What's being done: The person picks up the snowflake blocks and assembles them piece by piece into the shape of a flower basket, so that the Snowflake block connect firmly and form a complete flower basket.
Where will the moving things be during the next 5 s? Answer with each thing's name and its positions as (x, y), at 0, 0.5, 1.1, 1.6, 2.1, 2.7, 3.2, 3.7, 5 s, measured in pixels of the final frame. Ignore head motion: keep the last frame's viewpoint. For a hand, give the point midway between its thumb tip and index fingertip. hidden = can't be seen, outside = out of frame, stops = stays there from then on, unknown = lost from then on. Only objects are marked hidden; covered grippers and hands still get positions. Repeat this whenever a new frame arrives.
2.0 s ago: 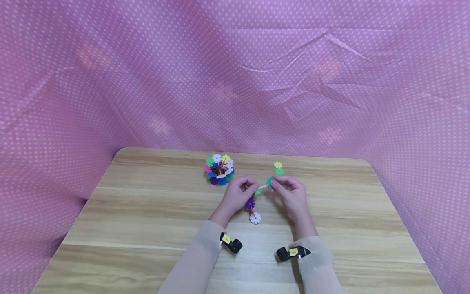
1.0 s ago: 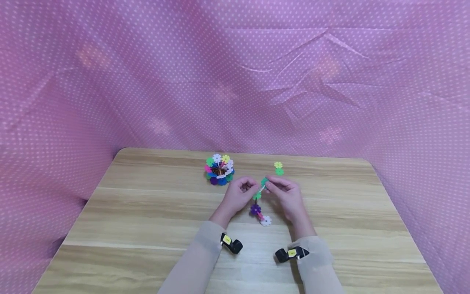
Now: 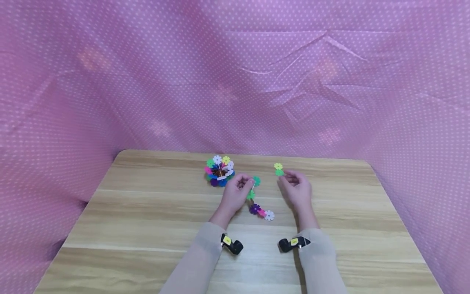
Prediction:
light green snowflake block: (279, 173) (279, 172) (276, 178) (267, 182) (264, 185) (265, 189) stops
right hand: (277, 175) (276, 172) (274, 178) (265, 183) (263, 185) (263, 190) (263, 187) (271, 175) (275, 169)

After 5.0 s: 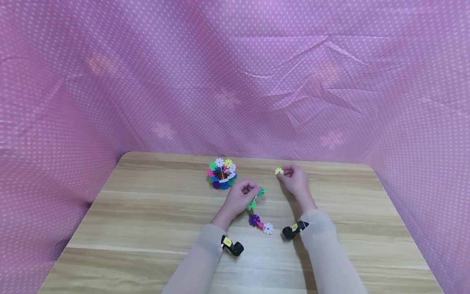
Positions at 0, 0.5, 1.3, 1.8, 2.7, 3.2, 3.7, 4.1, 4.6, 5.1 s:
yellow snowflake block: (279, 171) (279, 177) (273, 188) (273, 188) (272, 189) (271, 192) (270, 193) (270, 193) (271, 192) (272, 196)
left hand: (256, 189) (256, 189) (254, 187) (254, 188) (256, 189) (255, 190) (255, 190) (254, 190) (256, 190) (247, 188)
right hand: (277, 172) (276, 176) (271, 187) (271, 187) (271, 187) (270, 189) (269, 191) stops

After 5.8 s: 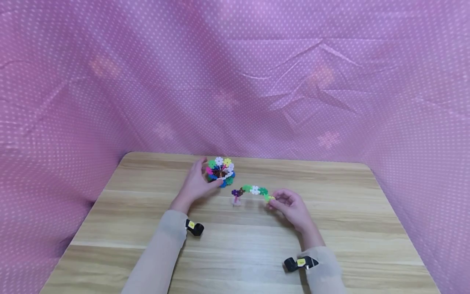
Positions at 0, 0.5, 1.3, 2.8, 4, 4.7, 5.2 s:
curved chain of snowflake blocks: (248, 189) (268, 175) (273, 167) (260, 173) stops
multicolored snowflake block basket body: (220, 172) (227, 176) (251, 188) (259, 194) stops
light green snowflake block: (267, 197) (286, 187) (290, 181) (277, 185) stops
yellow snowflake block: (272, 198) (289, 189) (292, 184) (279, 186) stops
left hand: (211, 169) (221, 173) (244, 187) (237, 185) (239, 186) stops
right hand: (267, 200) (284, 191) (288, 184) (277, 188) stops

